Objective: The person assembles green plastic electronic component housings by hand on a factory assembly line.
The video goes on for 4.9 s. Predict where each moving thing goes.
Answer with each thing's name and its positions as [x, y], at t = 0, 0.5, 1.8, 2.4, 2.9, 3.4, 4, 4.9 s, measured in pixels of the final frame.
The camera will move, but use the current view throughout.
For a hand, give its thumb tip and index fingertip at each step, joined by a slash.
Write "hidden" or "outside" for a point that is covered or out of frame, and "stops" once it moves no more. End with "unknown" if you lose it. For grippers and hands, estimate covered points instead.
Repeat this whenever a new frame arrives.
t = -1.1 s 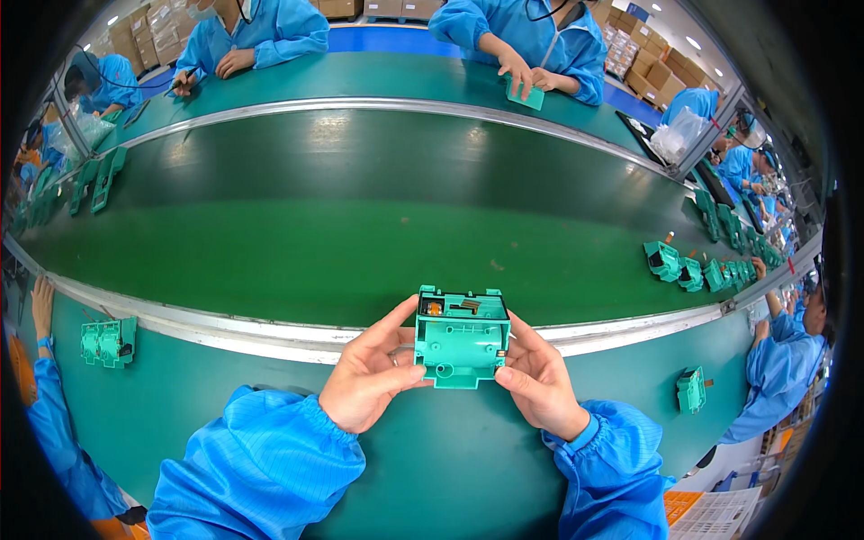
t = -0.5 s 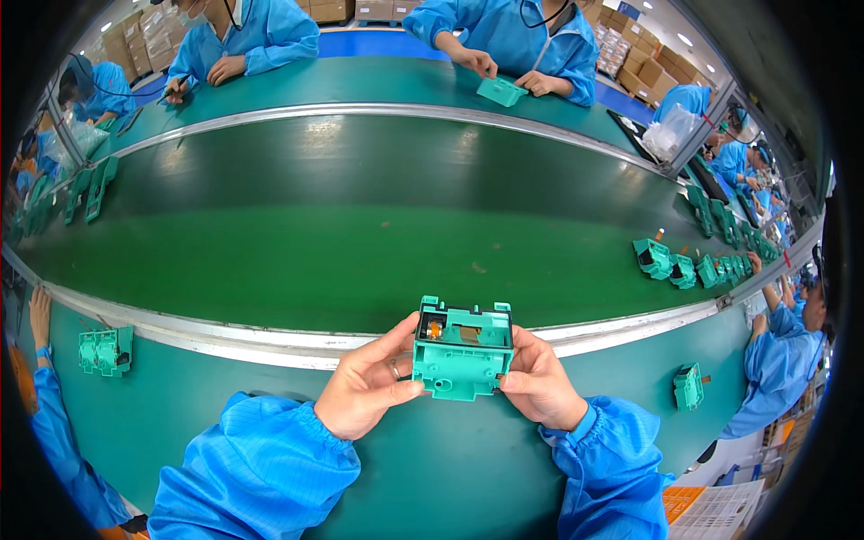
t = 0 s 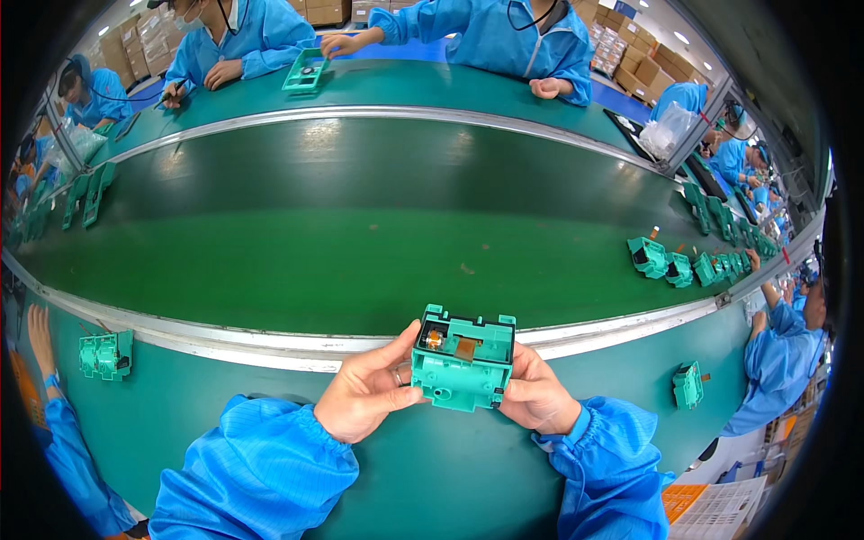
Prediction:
green plastic housing with ribbon cable: [463, 359] [469, 360] [185, 367] [133, 357] [133, 357] [133, 357] hidden hidden
green plastic housing with ribbon cable: [647, 256] [647, 256] [647, 256] [636, 259] [501, 293] [444, 338] [441, 341] [456, 350]
left hand: [419, 398]/[420, 324] [423, 404]/[426, 337] [191, 389]/[165, 343] [381, 382]/[383, 341] [429, 377]/[407, 305] [423, 383]/[399, 293] [419, 383]/[400, 291] [431, 394]/[415, 302]
right hand: [504, 387]/[470, 346] [519, 368]/[475, 337] [476, 369]/[472, 357] [619, 268]/[666, 257] [493, 333]/[550, 264] [483, 364]/[490, 310] [487, 363]/[487, 314] [503, 342]/[471, 329]

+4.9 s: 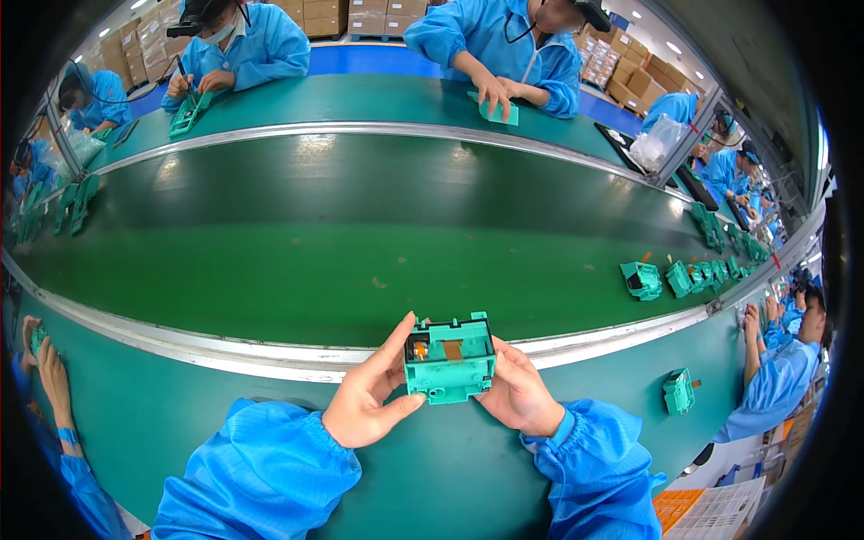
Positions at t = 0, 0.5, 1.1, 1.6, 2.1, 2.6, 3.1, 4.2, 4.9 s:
green plastic housing with ribbon cable: [448, 359] [455, 364] [446, 357] [405, 353] [219, 335] [124, 352] [122, 360] stops
green plastic housing with ribbon cable: [641, 281] [641, 281] [641, 281] [641, 281] [641, 281] [625, 279] [472, 336] [440, 351] [443, 357]
left hand: [425, 402]/[409, 315] [423, 401]/[415, 330] [423, 390]/[410, 318] [347, 340]/[416, 330] [220, 368]/[200, 307] [129, 356]/[103, 324] [449, 404]/[414, 324] [411, 387]/[398, 309] [413, 392]/[401, 315]
right hand: [493, 352]/[463, 340] [502, 354]/[465, 335] [482, 369]/[465, 350] [487, 379]/[488, 361] [574, 287]/[585, 277] [612, 284]/[656, 271] [453, 377]/[514, 307] [481, 367]/[473, 321] [485, 357]/[464, 329]

